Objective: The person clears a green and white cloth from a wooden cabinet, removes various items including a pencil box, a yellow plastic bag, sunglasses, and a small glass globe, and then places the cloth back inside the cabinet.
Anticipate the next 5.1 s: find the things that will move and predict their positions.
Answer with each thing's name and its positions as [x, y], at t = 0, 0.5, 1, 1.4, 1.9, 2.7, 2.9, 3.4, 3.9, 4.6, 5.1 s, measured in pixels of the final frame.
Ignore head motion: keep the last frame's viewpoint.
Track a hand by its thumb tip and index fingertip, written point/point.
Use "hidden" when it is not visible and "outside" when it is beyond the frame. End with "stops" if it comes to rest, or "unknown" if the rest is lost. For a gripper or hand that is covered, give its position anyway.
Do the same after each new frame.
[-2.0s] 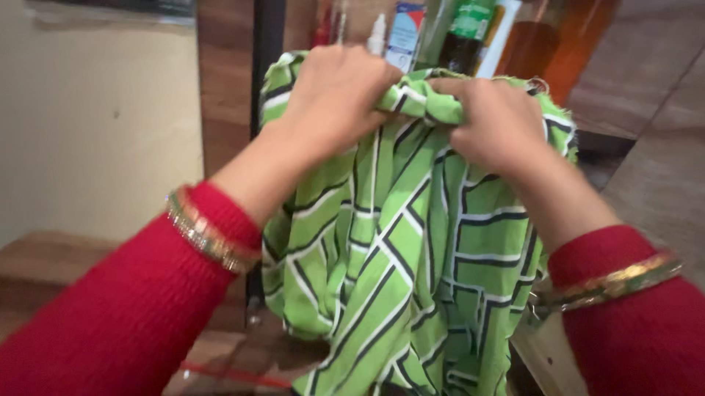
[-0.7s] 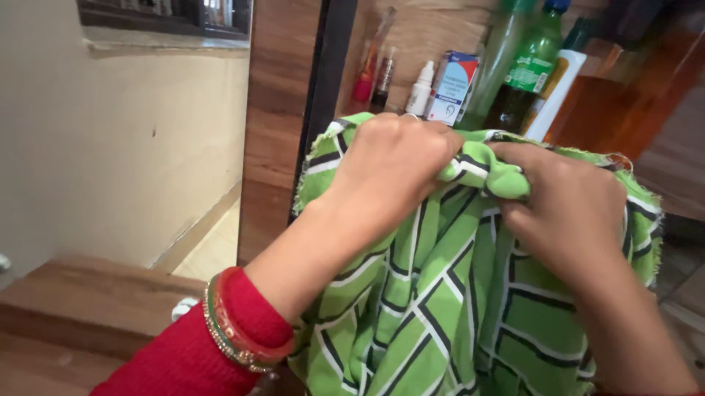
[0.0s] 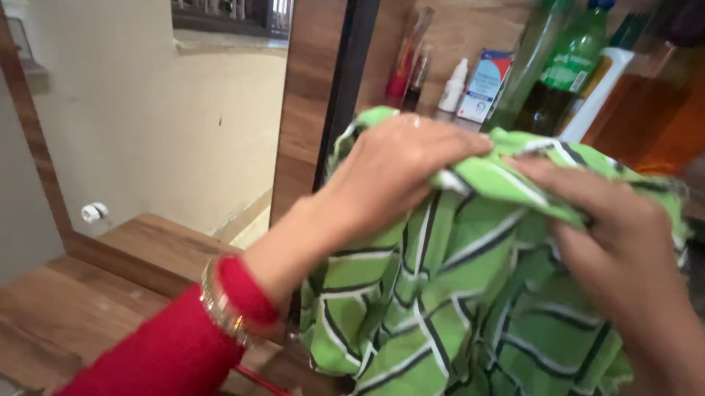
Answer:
green patterned cloth: [474, 264] [426, 359] [445, 382] outside outside outside stops
Nataraj pencil box: hidden [399, 352] [399, 352] [399, 352] [399, 352] [399, 352] [399, 352] [406, 340] [413, 335] outside [255, 381]
left hand: [466, 149]/[497, 140] outside outside outside outside/[424, 371] [426, 310]/[424, 292] [406, 302]/[410, 276] [399, 336]/[394, 300] [413, 337]/[423, 317] outside outside/[262, 377]
right hand: [553, 219]/[523, 161] [511, 394]/[501, 364] outside/[473, 389] outside outside/[475, 373] [477, 367]/[478, 352] [482, 336]/[482, 323] [439, 355]/[449, 324] [477, 356]/[479, 335] outside outside

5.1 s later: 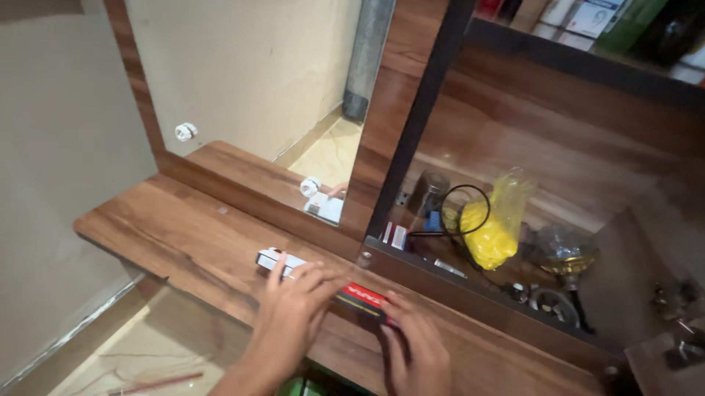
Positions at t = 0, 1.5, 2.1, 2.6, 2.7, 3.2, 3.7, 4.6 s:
Nataraj pencil box: [331, 286] [260, 262] stops
yellow plastic bag: [492, 225] [492, 225] [511, 233] [557, 264] [536, 273] [497, 302] [485, 305] [337, 272]
left hand: [326, 304]/[342, 281] [488, 268]/[497, 249] [493, 270]/[498, 246] [534, 300]/[480, 222] [534, 323]/[473, 228] [483, 346]/[420, 246] [418, 343]/[374, 257] [356, 302]/[298, 244]
right hand: [386, 329]/[388, 308] [518, 265]/[532, 253] [531, 229]/[534, 223] [581, 258]/[575, 254] [556, 267]/[544, 257] [510, 300]/[510, 278] [503, 302]/[508, 277] [364, 297]/[383, 266]

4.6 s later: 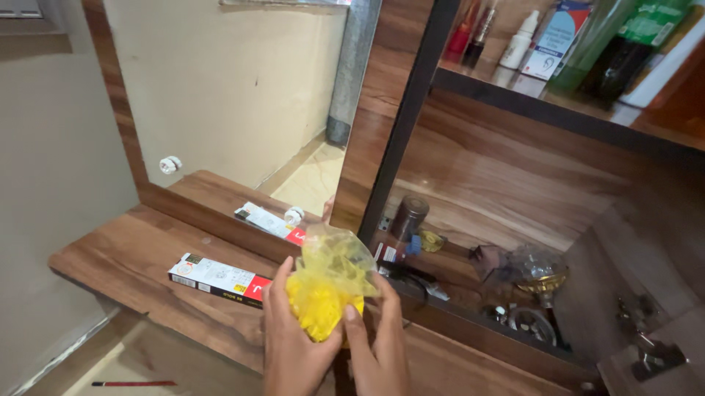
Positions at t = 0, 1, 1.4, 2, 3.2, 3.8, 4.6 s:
yellow plastic bag: [326, 286] [256, 254] [290, 270] [286, 264] [277, 262] stops
black neckband earphones: [405, 283] [405, 283] [405, 283] [405, 283] [480, 306] [497, 266] [566, 303]
left hand: [346, 314]/[285, 260] [272, 283]/[218, 233] [301, 301]/[253, 247] [300, 293]/[244, 241] [445, 277]/[450, 268] [452, 255]/[448, 222] [497, 376]/[498, 380]
right hand: [353, 309]/[371, 276] [271, 300]/[290, 261] [309, 308]/[317, 283] [302, 329]/[314, 291] [435, 312]/[495, 272] [480, 283]/[469, 285] [598, 233]/[536, 225]

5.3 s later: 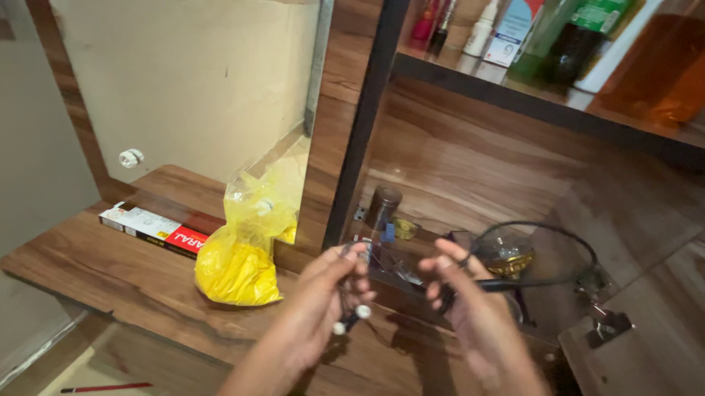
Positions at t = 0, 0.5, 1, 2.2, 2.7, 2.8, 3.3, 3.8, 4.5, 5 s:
black neckband earphones: [485, 275] [365, 273] [315, 286] [310, 289] stops
faceted globe bulb with gold base: [506, 253] [506, 253] [506, 253] [506, 253] [505, 231] [501, 228] [493, 226] [496, 226] [259, 324] outside
left hand: [354, 251]/[365, 252] [330, 253]/[368, 264] [267, 272]/[300, 284] [444, 244]/[444, 215] [456, 241]/[456, 209] [454, 241]/[455, 208] [458, 244]/[457, 208] [478, 219]/[459, 200] [294, 391]/[225, 263] outside/[69, 395]
right hand: [444, 270]/[437, 253] [369, 311]/[388, 250] [339, 324]/[353, 269] [466, 255]/[469, 243] [494, 245]/[534, 224] [488, 240]/[528, 221] [474, 239]/[518, 214] [474, 242]/[532, 218] [253, 364]/[303, 266] outside/[98, 381]

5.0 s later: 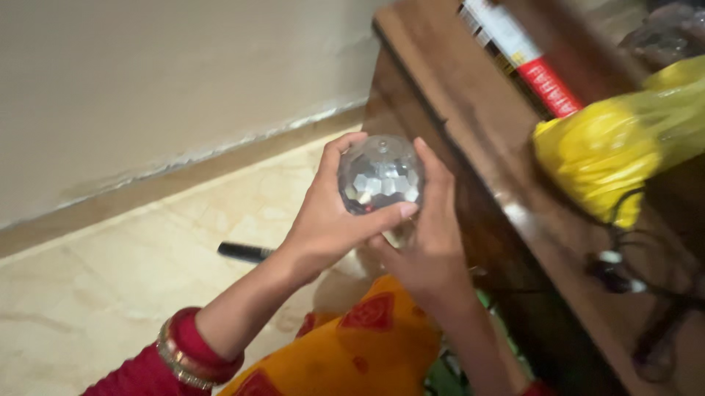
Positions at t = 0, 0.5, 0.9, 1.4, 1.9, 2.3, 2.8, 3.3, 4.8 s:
faceted globe bulb with gold base: [380, 176] [317, 212] [317, 238] [323, 234] [325, 233] [325, 233] [325, 233] hidden hidden
left hand: [409, 209]/[368, 136] [329, 230]/[309, 197] [330, 241]/[304, 230] [343, 247]/[309, 225] [323, 237]/[302, 210] [338, 223]/[338, 189] [583, 191]/[611, 126] outside outside
right hand: [371, 232]/[422, 138] [310, 249]/[341, 202] [324, 254]/[347, 230] [325, 252]/[336, 242] [336, 245]/[341, 230] [350, 246]/[346, 220] [556, 204]/[568, 153] outside outside

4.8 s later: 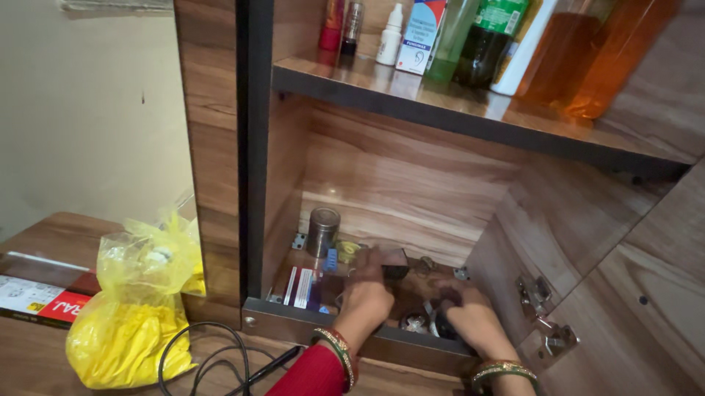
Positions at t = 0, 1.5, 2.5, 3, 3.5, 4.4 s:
small black box: [391, 262] [447, 259] [417, 55] [364, 37] [410, 43] [486, 47]
left hand: [380, 290]/[376, 247] [407, 274]/[404, 225] [374, 128]/[377, 104] [379, 139]/[376, 108] [380, 104]/[371, 93] [427, 26]/outside
right hand: [447, 305]/[440, 284] [445, 268]/[480, 245] [398, 58]/outside [347, 48]/outside [383, 60]/[420, 1] [473, 76]/[530, 12]

